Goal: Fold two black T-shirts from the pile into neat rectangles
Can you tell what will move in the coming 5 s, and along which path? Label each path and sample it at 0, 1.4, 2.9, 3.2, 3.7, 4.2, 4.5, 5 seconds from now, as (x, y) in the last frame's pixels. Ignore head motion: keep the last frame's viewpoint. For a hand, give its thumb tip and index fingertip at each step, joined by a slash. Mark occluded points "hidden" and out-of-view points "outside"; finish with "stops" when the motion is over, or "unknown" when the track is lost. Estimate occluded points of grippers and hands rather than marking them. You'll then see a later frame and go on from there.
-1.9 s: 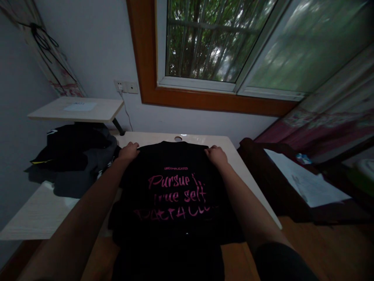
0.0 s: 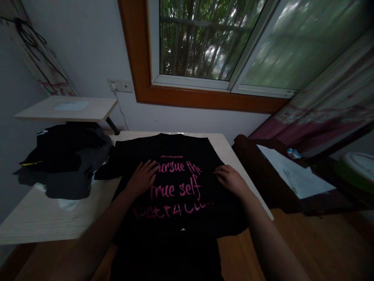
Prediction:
left hand: (154, 175)/(160, 168) (154, 175)/(160, 167) (154, 175)/(160, 168) (154, 175)/(159, 167) (154, 175)/(159, 167) (154, 175)/(159, 167) (154, 175)/(159, 167) (152, 169)/(153, 160)
right hand: (219, 176)/(212, 174) (216, 170)/(213, 170) (227, 161)/(224, 155) (221, 172)/(220, 165) (226, 174)/(222, 168) (211, 159)/(208, 152) (199, 157)/(200, 150) (199, 158)/(200, 150)

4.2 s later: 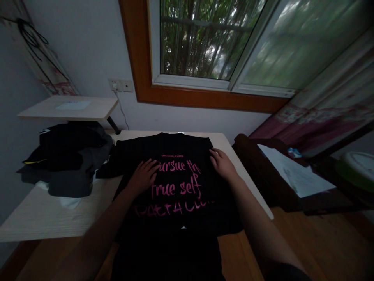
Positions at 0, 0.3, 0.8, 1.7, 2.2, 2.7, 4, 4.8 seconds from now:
left hand: (155, 174)/(160, 166) (155, 174)/(160, 166) (153, 168)/(154, 159) (155, 150)/(153, 142) (164, 154)/(163, 148) (155, 146)/(153, 141) (152, 160)/(151, 152) (124, 163)/(126, 159)
right hand: (211, 158)/(209, 151) (199, 156)/(201, 149) (200, 157)/(200, 150) (200, 155)/(201, 148) (177, 155)/(178, 148) (184, 146)/(188, 142) (198, 155)/(198, 150) (205, 159)/(202, 155)

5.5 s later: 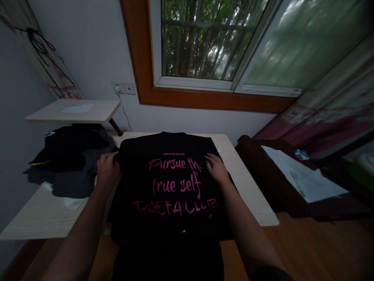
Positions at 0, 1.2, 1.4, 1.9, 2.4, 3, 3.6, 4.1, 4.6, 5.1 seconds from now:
left hand: (117, 162)/(119, 152) (136, 158)/(134, 149) (147, 155)/(149, 146) (151, 174)/(160, 164) (126, 173)/(126, 161) (128, 171)/(129, 163) (127, 172)/(131, 163) (127, 173)/(133, 166) (127, 173)/(134, 165) (128, 172)/(134, 168)
right hand: (207, 162)/(204, 157) (208, 162)/(204, 157) (208, 162)/(204, 157) (208, 162)/(204, 157) (208, 162)/(205, 157) (171, 167)/(167, 160) (151, 168)/(146, 169) (158, 159)/(161, 149) (166, 161)/(164, 155) (162, 170)/(160, 162)

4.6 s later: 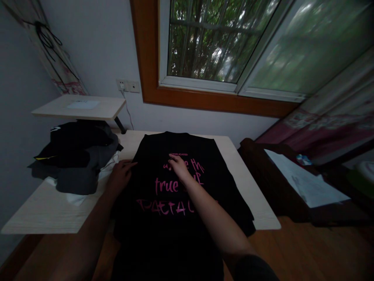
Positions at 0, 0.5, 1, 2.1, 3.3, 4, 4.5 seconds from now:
left hand: (130, 171)/(137, 163) (131, 171)/(137, 166) (131, 171)/(137, 166) (141, 154)/(144, 150) (155, 148)/(153, 141) (141, 160)/(141, 153) (134, 165)/(132, 156)
right hand: (170, 160)/(167, 154) (166, 170)/(164, 162) (150, 179)/(152, 178) (205, 160)/(203, 158) (210, 163)/(206, 159) (219, 165)/(219, 160) (224, 167)/(220, 163)

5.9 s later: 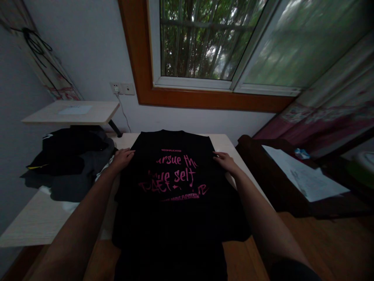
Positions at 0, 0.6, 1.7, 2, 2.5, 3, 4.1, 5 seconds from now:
black T-shirt with pink lettering: (172, 181) (171, 180) (171, 175) (171, 174) (171, 174) (171, 172) (171, 170) (171, 168)
left hand: (132, 154)/(134, 152) (132, 150)/(135, 147) (132, 145)/(133, 139) (131, 143)/(129, 138) stops
right hand: (214, 157)/(212, 153) (209, 146)/(205, 144) (208, 146)/(206, 142) stops

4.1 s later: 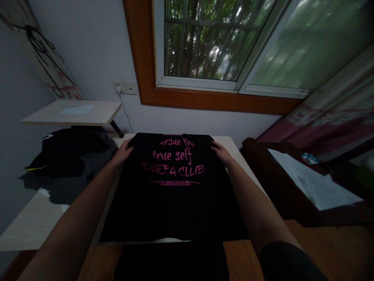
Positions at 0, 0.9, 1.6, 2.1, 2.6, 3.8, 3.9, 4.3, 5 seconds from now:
right hand: (212, 147)/(211, 142) (211, 148)/(210, 143) (223, 183)/(220, 174) (231, 200)/(226, 188) (236, 195)/(234, 193) (217, 176)/(217, 168) (219, 177)/(219, 169) (188, 168)/(189, 159) (193, 176)/(196, 166)

